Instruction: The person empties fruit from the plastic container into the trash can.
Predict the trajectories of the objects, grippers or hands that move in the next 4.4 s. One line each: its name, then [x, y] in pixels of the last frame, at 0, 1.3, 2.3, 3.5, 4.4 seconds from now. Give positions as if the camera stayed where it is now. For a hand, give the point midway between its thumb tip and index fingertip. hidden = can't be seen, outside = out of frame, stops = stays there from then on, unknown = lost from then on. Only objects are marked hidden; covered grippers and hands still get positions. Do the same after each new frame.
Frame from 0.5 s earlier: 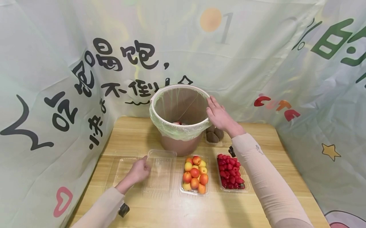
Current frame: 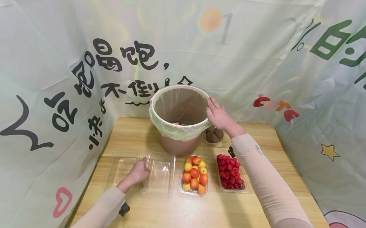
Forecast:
left hand: [148, 164] [148, 165] [178, 160] [188, 168] [188, 167]

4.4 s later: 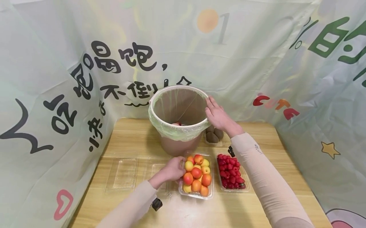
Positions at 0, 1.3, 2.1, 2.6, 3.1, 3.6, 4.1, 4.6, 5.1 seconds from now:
clear plastic apricot container: [196, 175] [192, 155] [181, 122] [181, 107] [180, 99] [177, 95] [176, 94] stops
left hand: [188, 167] [182, 143] [170, 116] [168, 103] [168, 96] [163, 91] [163, 90] [164, 87] [165, 87]

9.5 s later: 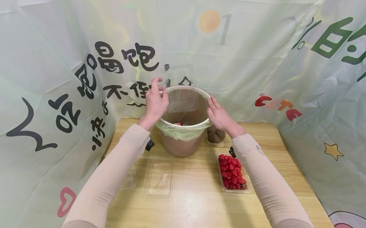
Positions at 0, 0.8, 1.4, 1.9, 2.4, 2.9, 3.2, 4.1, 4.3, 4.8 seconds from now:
clear plastic apricot container: [181, 89] [186, 101] [190, 112] [189, 130] [191, 143] [190, 156] [190, 159] [194, 174] [195, 177] [196, 180]
left hand: [166, 85] [173, 97] [175, 106] [176, 123] [178, 135] [179, 148] [180, 150] [183, 164] [184, 168] [186, 171]

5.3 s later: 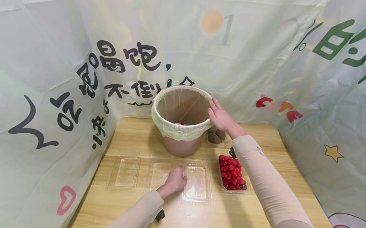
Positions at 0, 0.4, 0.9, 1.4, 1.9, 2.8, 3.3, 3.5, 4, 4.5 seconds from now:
left hand: [186, 172] [186, 173] [170, 149] [149, 103] [165, 96] [167, 97] [168, 97] unknown

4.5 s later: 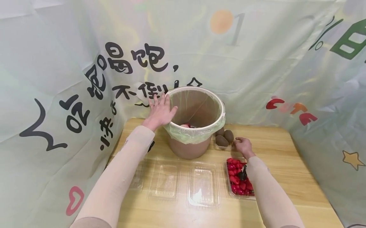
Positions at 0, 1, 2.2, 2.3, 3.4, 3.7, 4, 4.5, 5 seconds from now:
clear plastic kiwi container: [224, 139] [231, 127] [237, 97] [235, 95] [212, 89] [210, 91] [208, 91] [207, 90] [209, 87]
right hand: [239, 140] [247, 129] [256, 99] [254, 97] [232, 86] [228, 87] [226, 88] [226, 87] [228, 85]

